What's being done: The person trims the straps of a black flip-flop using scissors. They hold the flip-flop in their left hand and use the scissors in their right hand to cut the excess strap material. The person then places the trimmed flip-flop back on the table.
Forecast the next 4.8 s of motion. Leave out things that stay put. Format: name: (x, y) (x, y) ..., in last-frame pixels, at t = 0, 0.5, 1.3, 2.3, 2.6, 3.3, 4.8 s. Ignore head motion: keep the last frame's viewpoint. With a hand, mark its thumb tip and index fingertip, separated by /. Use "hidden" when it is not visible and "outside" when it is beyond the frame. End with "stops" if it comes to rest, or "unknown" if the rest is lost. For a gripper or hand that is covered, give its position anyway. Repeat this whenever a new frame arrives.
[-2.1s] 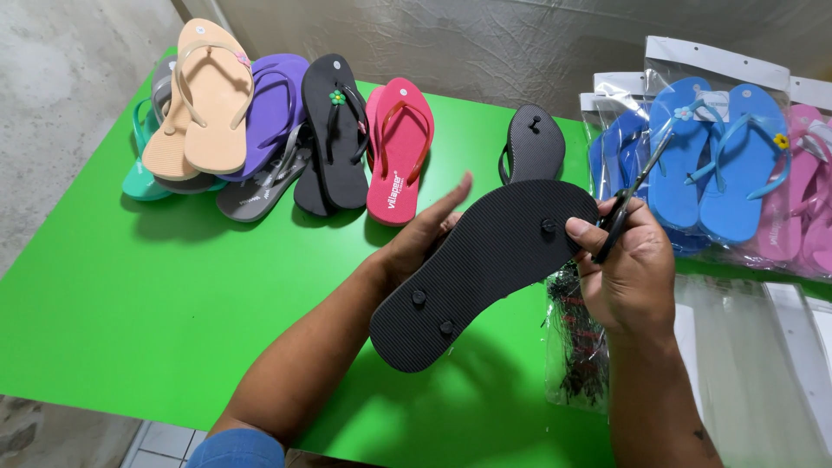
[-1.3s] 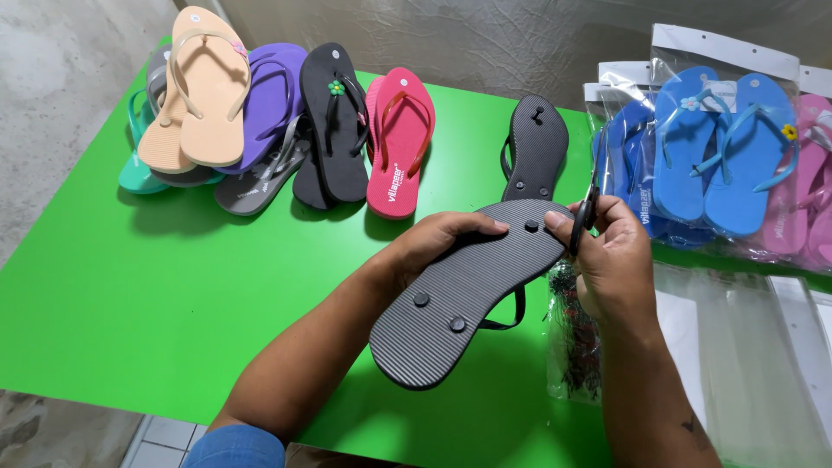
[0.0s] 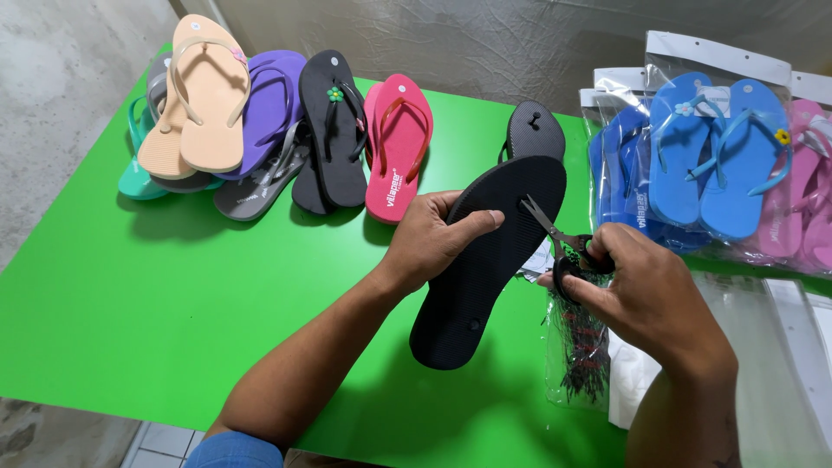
black flip-flop: (487, 260) (485, 259) (485, 260) (485, 269) (485, 270) (474, 235) (466, 128)
black-handled scissors: (560, 241) (577, 225) (568, 227) (547, 230) (545, 230) (595, 212) (573, 230)
left hand: (499, 217)/(505, 212) (496, 211)/(499, 209) (494, 209)/(496, 211) (483, 196)/(486, 215) (482, 198)/(487, 217) (447, 168)/(459, 175) (490, 206)/(480, 177)
right hand: (552, 287)/(603, 273) (561, 260)/(607, 265) (566, 260)/(601, 264) (553, 266)/(588, 248) (555, 266)/(585, 249) (574, 229)/(597, 239) (562, 268)/(598, 268)

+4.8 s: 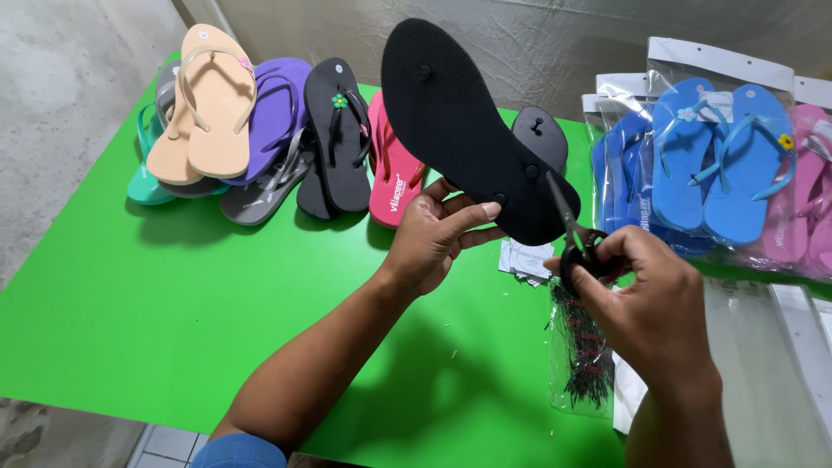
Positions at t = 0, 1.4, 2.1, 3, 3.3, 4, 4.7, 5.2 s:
black flip-flop: (468, 134) (580, 216) (395, 281) (412, 325) (419, 314) stops
black flip-flop: (541, 146) (541, 146) (541, 146) (541, 146) (541, 146) (541, 146) (642, 250) (468, 323)
black-handled scissors: (575, 234) (647, 214) (697, 253) (629, 281) (599, 284) (589, 276) (642, 291) (536, 324)
left hand: (492, 210)/(482, 182) (571, 317)/(551, 258) (403, 352)/(373, 329) (405, 331)/(375, 302) (413, 322)/(389, 292) (577, 202)/(517, 150) (543, 369)/(524, 282) (460, 347)/(449, 287)
right hand: (564, 272)/(600, 272) (593, 221)/(619, 220) (638, 247)/(653, 241) (592, 270)/(637, 275) (566, 275)/(612, 285) (564, 274)/(612, 281) (583, 285)/(613, 279) (487, 332)/(502, 316)

